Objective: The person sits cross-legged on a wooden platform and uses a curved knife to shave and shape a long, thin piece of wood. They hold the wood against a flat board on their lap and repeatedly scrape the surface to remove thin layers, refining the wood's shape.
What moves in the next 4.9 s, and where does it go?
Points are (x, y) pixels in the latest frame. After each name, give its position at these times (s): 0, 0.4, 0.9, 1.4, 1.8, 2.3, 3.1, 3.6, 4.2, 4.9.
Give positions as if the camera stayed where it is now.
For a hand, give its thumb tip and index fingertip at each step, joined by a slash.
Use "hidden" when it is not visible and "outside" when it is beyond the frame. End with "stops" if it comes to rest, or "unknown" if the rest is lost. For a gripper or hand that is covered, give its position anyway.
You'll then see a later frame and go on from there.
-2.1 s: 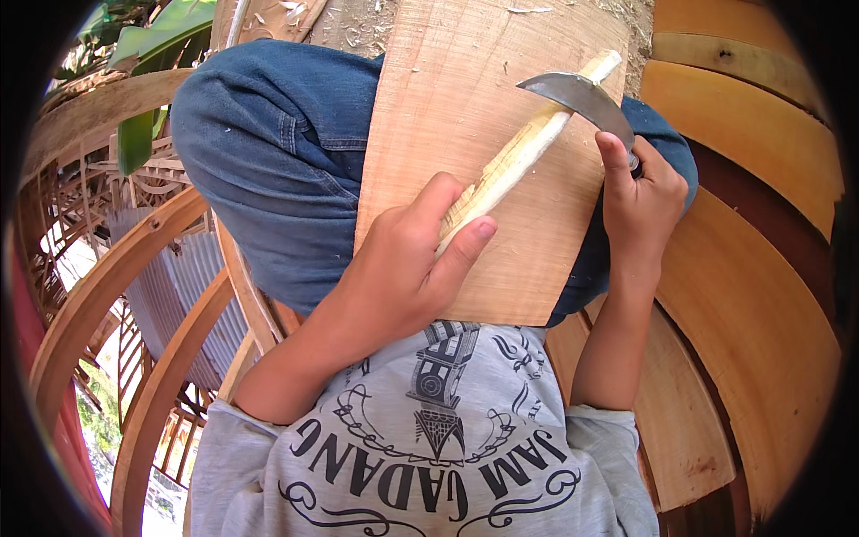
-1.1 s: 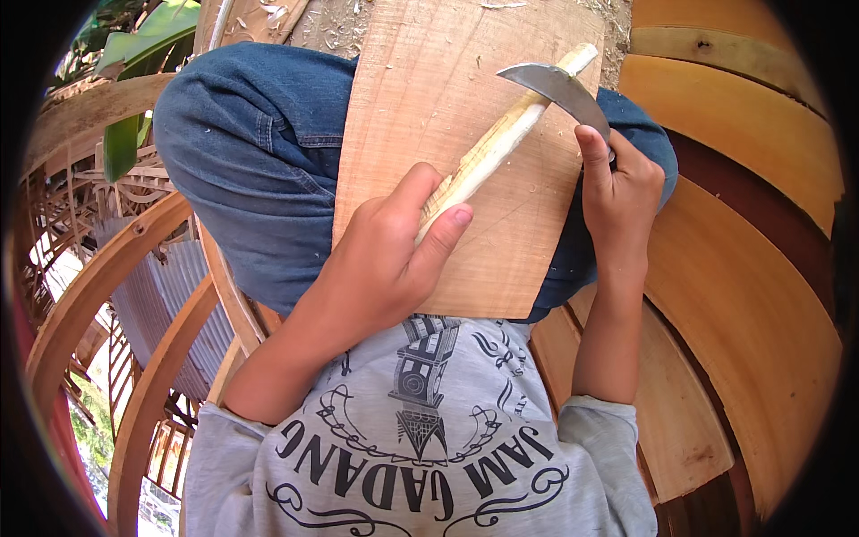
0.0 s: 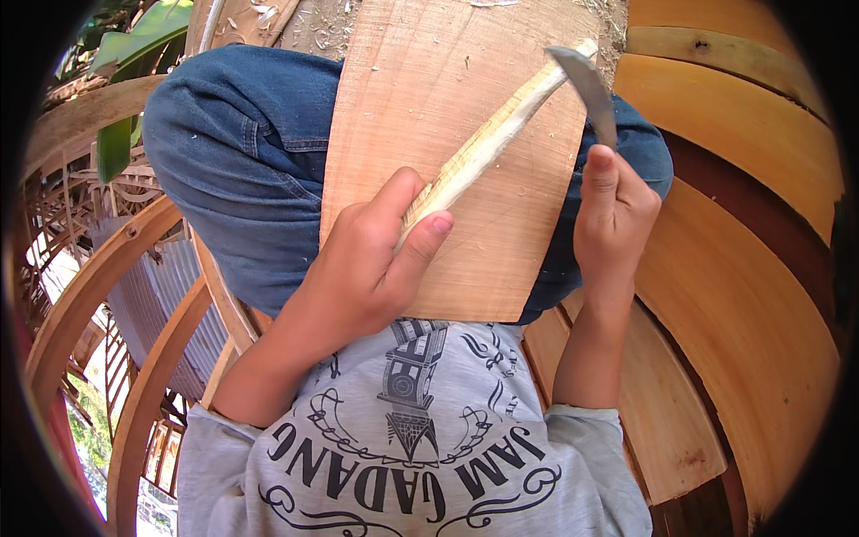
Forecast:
curved knife: (599, 105) (575, 102) (577, 97) (574, 93) (545, 119) (647, 90) (509, 142) (559, 110) (537, 130) (587, 90)
right hand: (585, 141)/(588, 185) (561, 133)/(590, 173) (561, 126)/(576, 160) (548, 128)/(575, 173) (528, 148)/(563, 178) (595, 128)/(598, 162) (537, 141)/(557, 161) (539, 143)/(567, 171) (531, 155)/(559, 164) (551, 132)/(572, 157)

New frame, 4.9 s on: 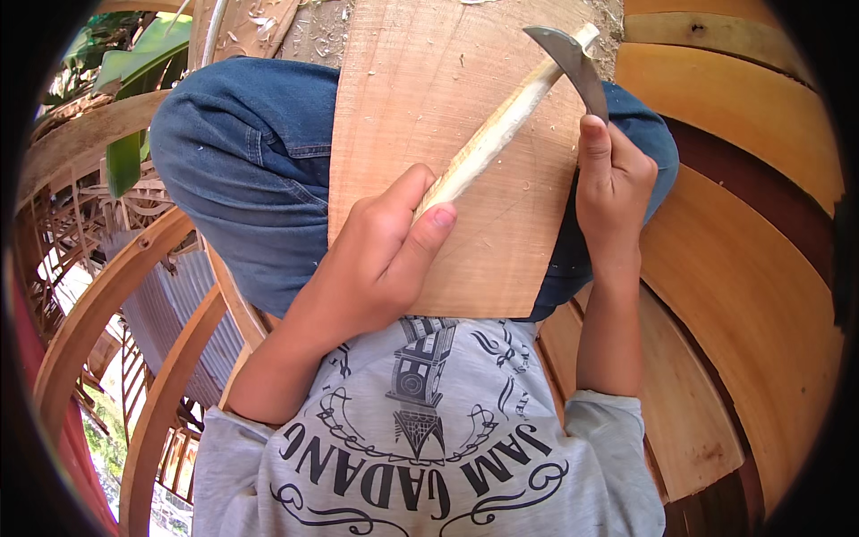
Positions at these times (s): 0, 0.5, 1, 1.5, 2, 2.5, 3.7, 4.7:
curved knife: (588, 82) (621, 64) (547, 137) (575, 111) (557, 122) (572, 105) (587, 81) (635, 75)
long thin wooden stick: (452, 181) (452, 182) (453, 185) (453, 197) (455, 192) (457, 191) (454, 188) (449, 207)
left hand: (451, 208)/(434, 215) (449, 206)/(430, 221) (456, 214)/(437, 215) (464, 224)/(447, 214) (463, 220)/(445, 210) (461, 221)/(444, 211) (458, 215)/(443, 209) (450, 231)/(438, 224)
right hand: (554, 125)/(578, 150) (589, 115)/(597, 158) (530, 169)/(548, 175) (586, 133)/(599, 151) (549, 151)/(566, 164) (551, 149)/(573, 169) (557, 128)/(568, 136) (629, 112)/(626, 161)

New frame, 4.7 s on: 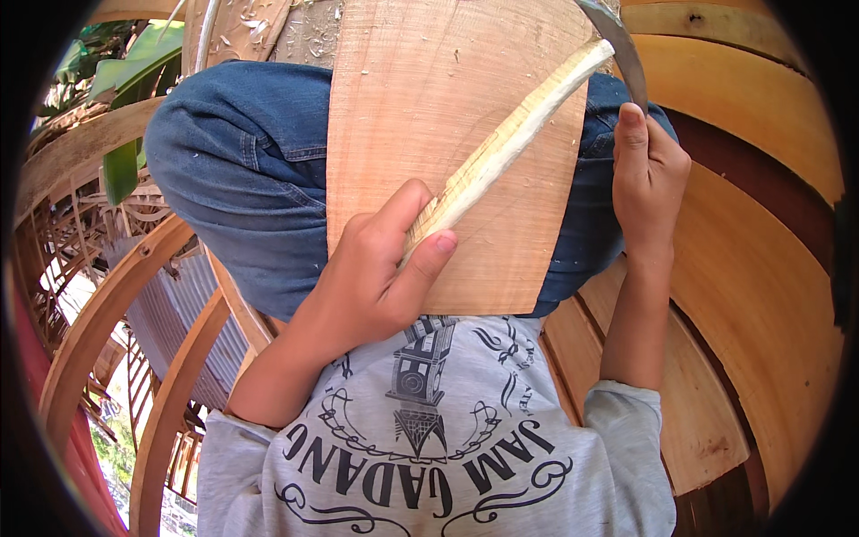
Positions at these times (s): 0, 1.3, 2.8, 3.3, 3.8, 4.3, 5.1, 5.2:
curved knife: (631, 66) (523, 93) (527, 95) (632, 41) (627, 4) (502, 91) (541, 35) (542, 37)
long thin wooden stick: (447, 205) (429, 171) (435, 172) (425, 162) (426, 199) (398, 173) (396, 153) (395, 156)
left hand: (449, 230)/(436, 223) (442, 182)/(437, 199) (449, 191)/(436, 190) (424, 173)/(423, 209) (425, 226)/(438, 231) (382, 186)/(391, 233) (379, 163)/(385, 217) (376, 168)/(385, 218)
right hand: (626, 104)/(625, 152) (526, 128)/(560, 172) (538, 98)/(584, 132) (617, 80)/(606, 142) (627, 34)/(631, 90) (479, 117)/(547, 145) (511, 59)/(571, 99) (513, 60)/(571, 102)

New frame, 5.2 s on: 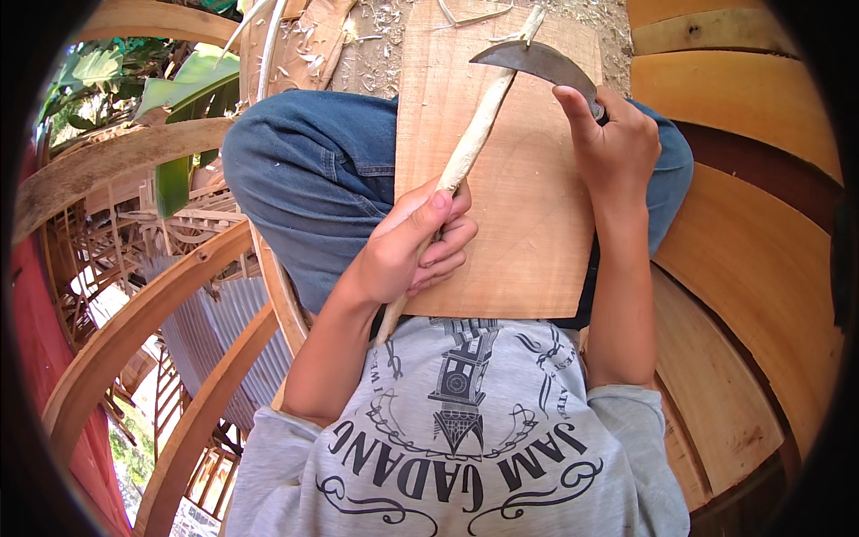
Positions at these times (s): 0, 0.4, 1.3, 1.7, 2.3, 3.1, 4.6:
curved knife: (564, 70) (547, 90) (554, 95) (556, 71) (523, 144) (572, 61) (601, 64)
long thin wooden stick: (455, 170) (457, 167) (464, 180) (466, 182) (467, 184) (475, 172) (482, 167)
right hand: (542, 91)/(593, 125) (536, 117)/(587, 158) (544, 122)/(595, 153) (545, 104)/(581, 141) (528, 147)/(576, 160) (559, 105)/(594, 131) (590, 107)/(604, 149)

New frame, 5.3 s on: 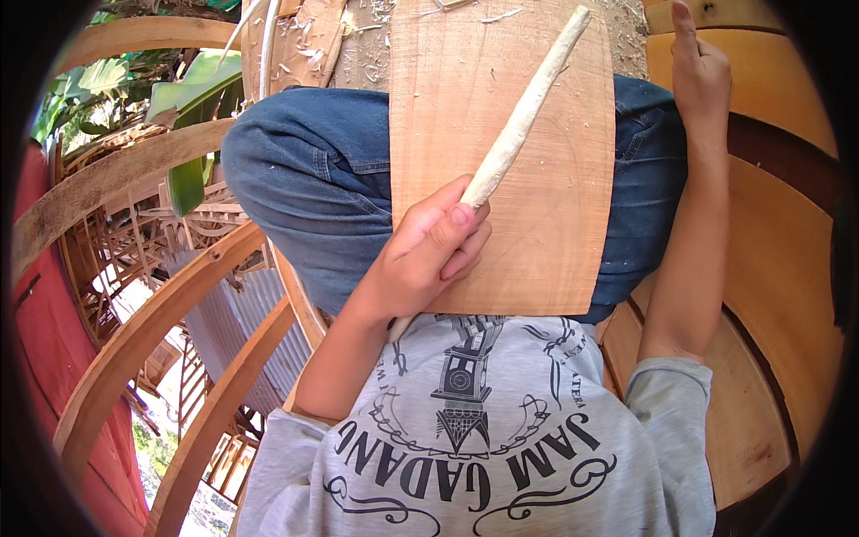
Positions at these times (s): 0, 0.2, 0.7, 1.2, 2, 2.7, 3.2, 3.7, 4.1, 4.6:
curved knife: (642, 13) (649, 8) (581, 89) (572, 68) (563, 111) (583, 66) (620, 16) (589, 85) (558, 81) (639, 13)
left hand: (469, 200)/(479, 235) (480, 193)/(485, 223) (502, 200)/(487, 193) (491, 199)/(472, 199) (494, 199)/(477, 196) (491, 192)/(471, 187) (487, 199)/(471, 200) (494, 195)/(489, 180) (493, 190)/(479, 184) (489, 192)/(474, 192)
right hand: (668, 10)/(677, 60) (648, 26)/(669, 82) (585, 118)/(612, 153) (574, 81)/(631, 116) (546, 136)/(621, 155) (571, 85)/(638, 124) (620, 34)/(650, 83) (567, 120)/(614, 144) (542, 107)/(623, 140) (630, 37)/(665, 98)

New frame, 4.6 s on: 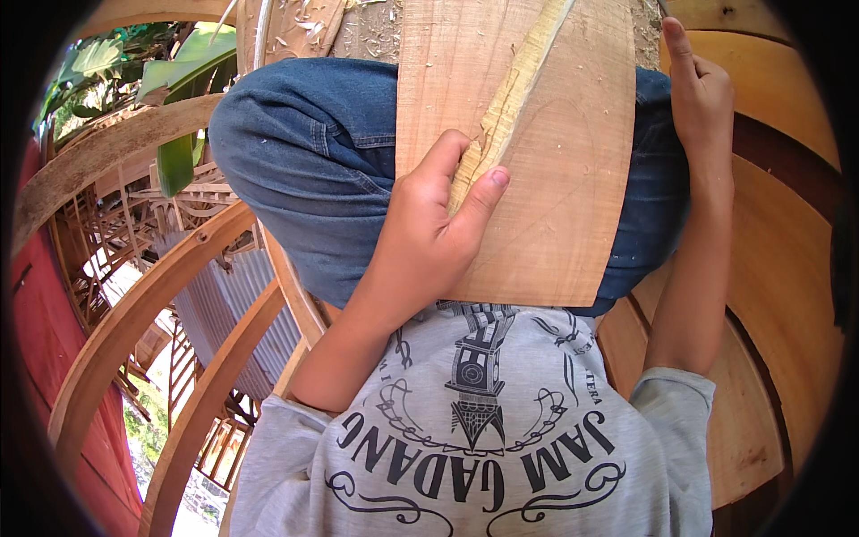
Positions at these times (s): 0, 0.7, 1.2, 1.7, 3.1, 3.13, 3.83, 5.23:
curved knife: (663, 7) (587, 42) (590, 38) (650, 3) (724, 75) (734, 80) (629, 90) (660, 47)
long thin wooden stick: (485, 150) (483, 145) (486, 145) (448, 146) (559, 195) (563, 195) (526, 167) (508, 134)
left hand: (500, 175)/(483, 174) (498, 171)/(481, 173) (508, 188)/(488, 184) (469, 153)/(471, 172) (580, 220)/(564, 204) (572, 224)/(556, 208) (533, 202)/(525, 197) (486, 171)/(485, 214)
right hand: (654, 29)/(681, 94) (563, 66)/(641, 111) (589, 42)/(640, 100) (633, 7)/(663, 65) (677, 86)/(628, 85) (688, 87)/(640, 85) (606, 111)/(679, 156) (656, 52)/(669, 105)

